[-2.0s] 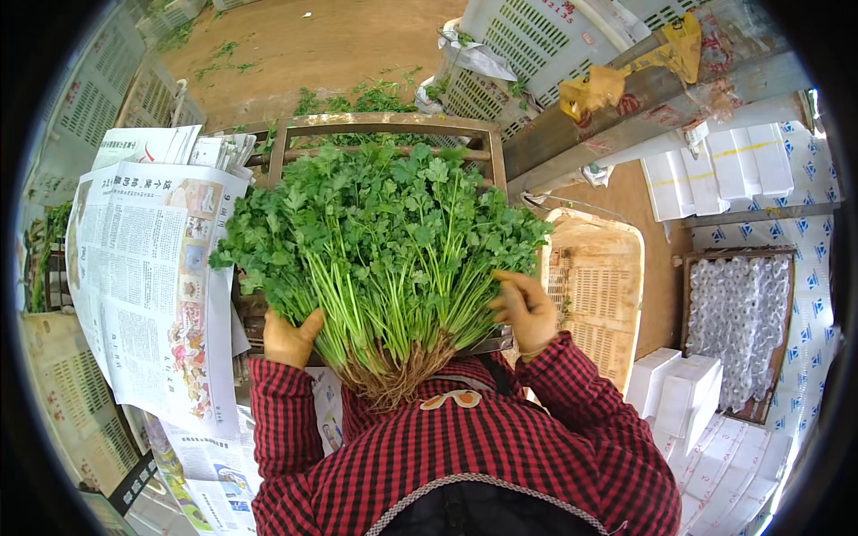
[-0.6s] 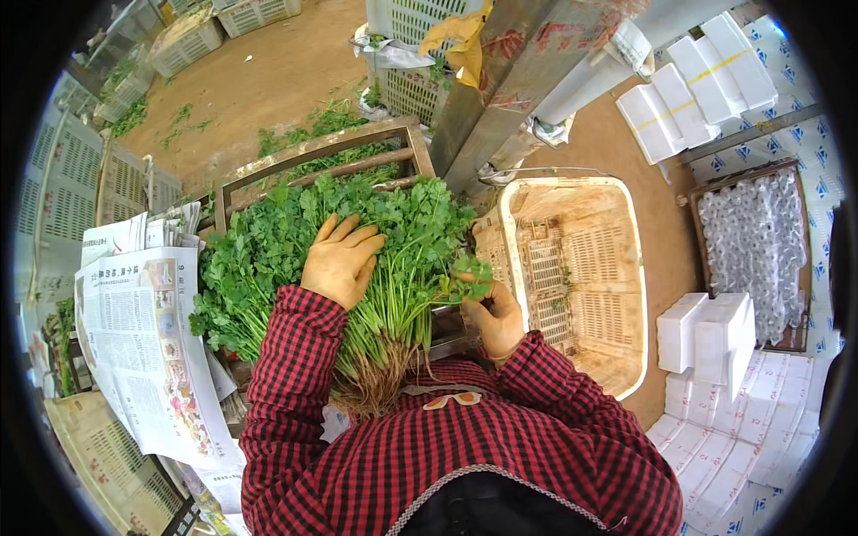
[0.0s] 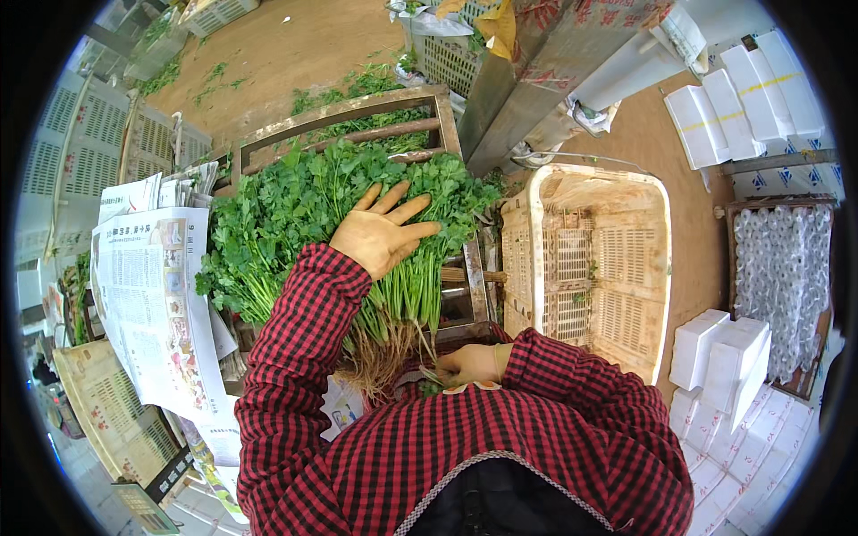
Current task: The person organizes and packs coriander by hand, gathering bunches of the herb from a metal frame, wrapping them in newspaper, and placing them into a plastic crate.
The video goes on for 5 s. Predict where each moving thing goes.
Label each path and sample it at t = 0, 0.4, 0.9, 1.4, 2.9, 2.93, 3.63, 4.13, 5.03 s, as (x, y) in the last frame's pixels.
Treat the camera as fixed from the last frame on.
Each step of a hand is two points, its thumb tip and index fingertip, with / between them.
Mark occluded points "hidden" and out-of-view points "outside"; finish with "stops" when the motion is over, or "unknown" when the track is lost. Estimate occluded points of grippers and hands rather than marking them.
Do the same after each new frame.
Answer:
large bunch of coriander: (355, 255) (345, 255) (339, 244) (320, 252) (327, 258) (326, 261) (316, 261) (302, 284) (329, 268)
leafy coriander sprig: (430, 385) (388, 28) hidden hidden hidden hidden hidden hidden hidden
left hand: (411, 244)/(435, 225) (392, 234)/(409, 205) (429, 345)/(439, 305) (434, 332)/(440, 302) (323, 305)/(312, 274) (322, 306)/(312, 275) (309, 319)/(294, 291) (291, 348)/(259, 326) (320, 269)/(330, 250)
right hand: (440, 383)/(447, 379) (457, 222)/(465, 198) (435, 364)/(429, 353) (409, 165)/(412, 156) (392, 306)/(390, 310) (393, 284)/(390, 289) (354, 294)/(356, 261) (332, 330)/(327, 289) (373, 309)/(368, 264)

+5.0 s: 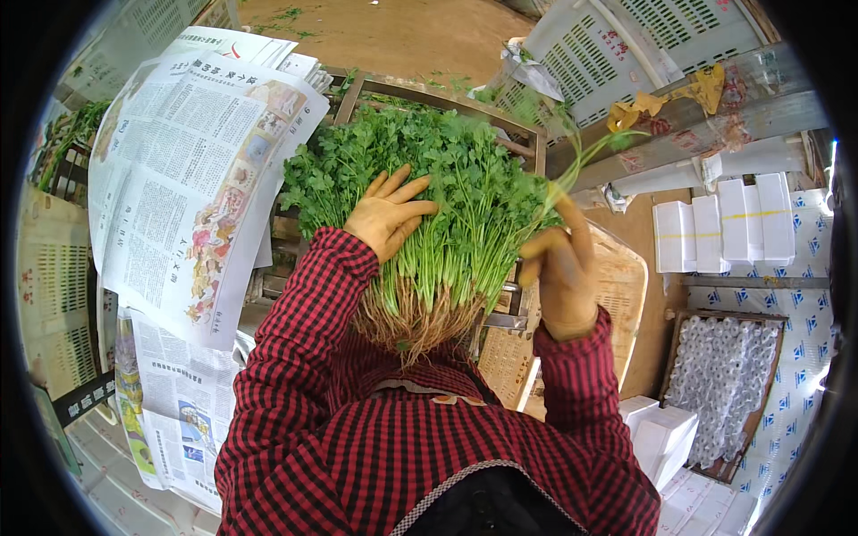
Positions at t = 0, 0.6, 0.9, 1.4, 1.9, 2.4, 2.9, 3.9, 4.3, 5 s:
large bunch of coriander: (426, 221) (418, 218) (414, 216) (416, 208) (414, 209) (415, 204) (403, 210) (406, 209) (400, 213) (409, 215)
long coriander sprig: hidden hidden hidden hidden (438, 266) (427, 248) (446, 157) hidden hidden hidden
left hand: (417, 218)/(435, 206) (408, 231)/(417, 193) (384, 298)/(392, 272) (426, 320)/(431, 309) (420, 325)/(435, 313) (441, 312)/(457, 294) (436, 306)/(453, 279) (376, 255)/(368, 217) (367, 253)/(362, 222) (383, 262)/(365, 218)
right hand: (530, 253)/(526, 221) (420, 305)/(440, 271) (441, 297)/(458, 274) (441, 290)/(444, 283) (453, 285)/(458, 273) (456, 274)/(453, 247) (499, 125)/(490, 117) (410, 227)/(418, 220) (411, 195)/(422, 190) (427, 266)/(447, 255)

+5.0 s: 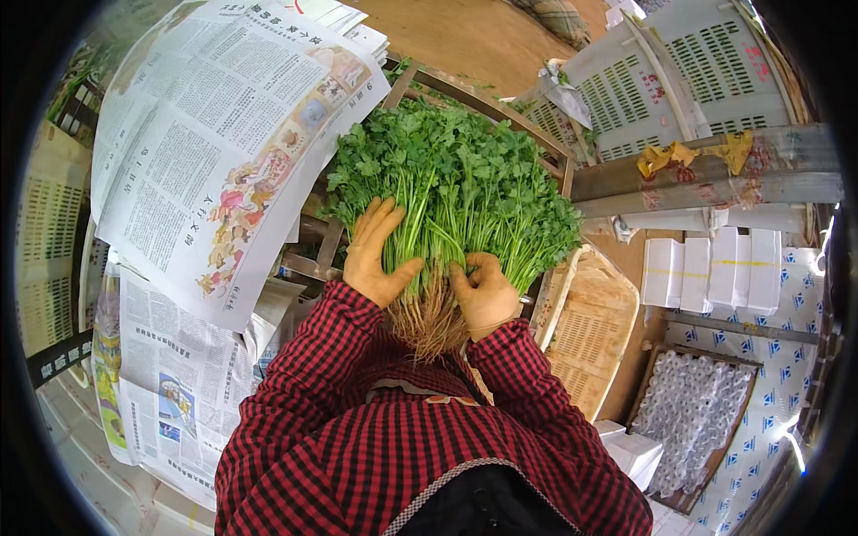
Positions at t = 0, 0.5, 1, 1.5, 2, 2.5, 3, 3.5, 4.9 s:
thin coriander stalk: hidden hidden hidden hidden hidden (445, 284) (422, 379) (518, 101) (518, 101)
left hand: (410, 257)/(399, 209) (391, 254)/(396, 205) (406, 256)/(402, 232) (396, 254)/(396, 235) (397, 254)/(399, 235) (399, 256)/(396, 234) (402, 248)/(398, 225) (392, 246)/(394, 224) (371, 231)/(357, 205)
right hand: (452, 267)/(471, 259) (439, 269)/(438, 249) (429, 254)/(448, 244) (440, 256)/(456, 244) (459, 259)/(463, 260) (461, 283)/(451, 294) (445, 383)/(445, 386) (427, 274)/(440, 257) (408, 212)/(417, 197)

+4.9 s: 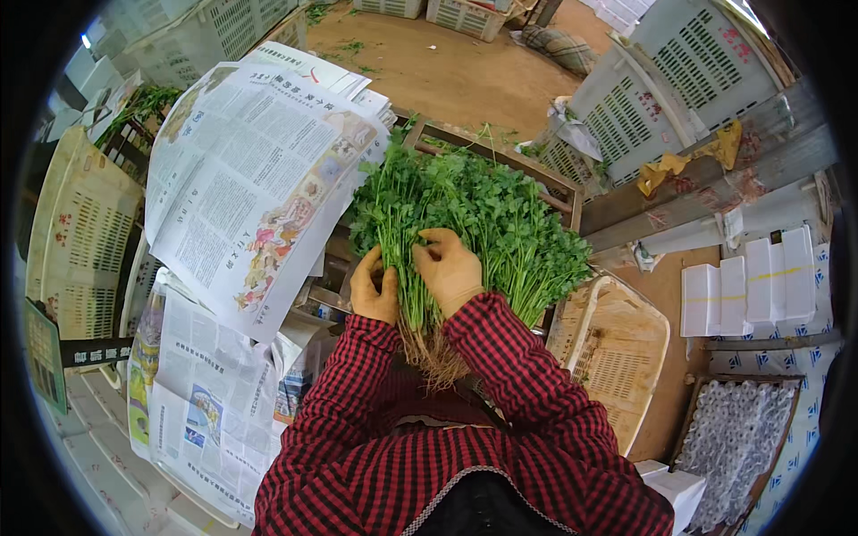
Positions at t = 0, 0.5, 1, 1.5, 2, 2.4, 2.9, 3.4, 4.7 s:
left hand: (392, 270)/(379, 247) (391, 272)/(378, 247) (400, 275)/(378, 246) (406, 277)/(374, 239) (427, 277)/(408, 234) (425, 274)/(423, 237) (429, 273)/(428, 237) (408, 272)/(390, 236) (446, 279)/(384, 249)
right hand: (419, 250)/(429, 237) (443, 279)/(452, 276) (450, 232)/(450, 232) (490, 214)/(479, 216) (486, 256)/(472, 259) (541, 327)/(527, 314) (436, 363)/(452, 363) (594, 279)/(588, 272) (415, 208)/(426, 211)

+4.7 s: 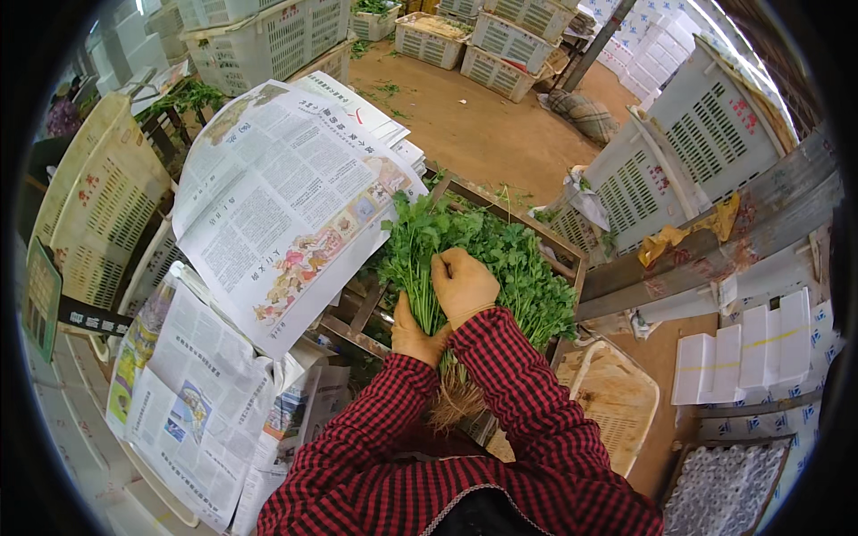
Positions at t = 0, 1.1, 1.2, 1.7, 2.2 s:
large bunch of coriander: (469, 288) (478, 301) (488, 302) (482, 303) (491, 299)
small coriander sprig: hidden (478, 390) (452, 407) (642, 280) hidden
left hand: (452, 328)/(398, 291) (447, 323)/(392, 275) (461, 324)/(415, 265) (474, 329)/(453, 272) (499, 351)/(514, 316)
right hand: (435, 257)/(445, 262) (487, 411)/(483, 418) (465, 427)/(462, 431) (609, 318)/(606, 307) (522, 331)/(531, 331)

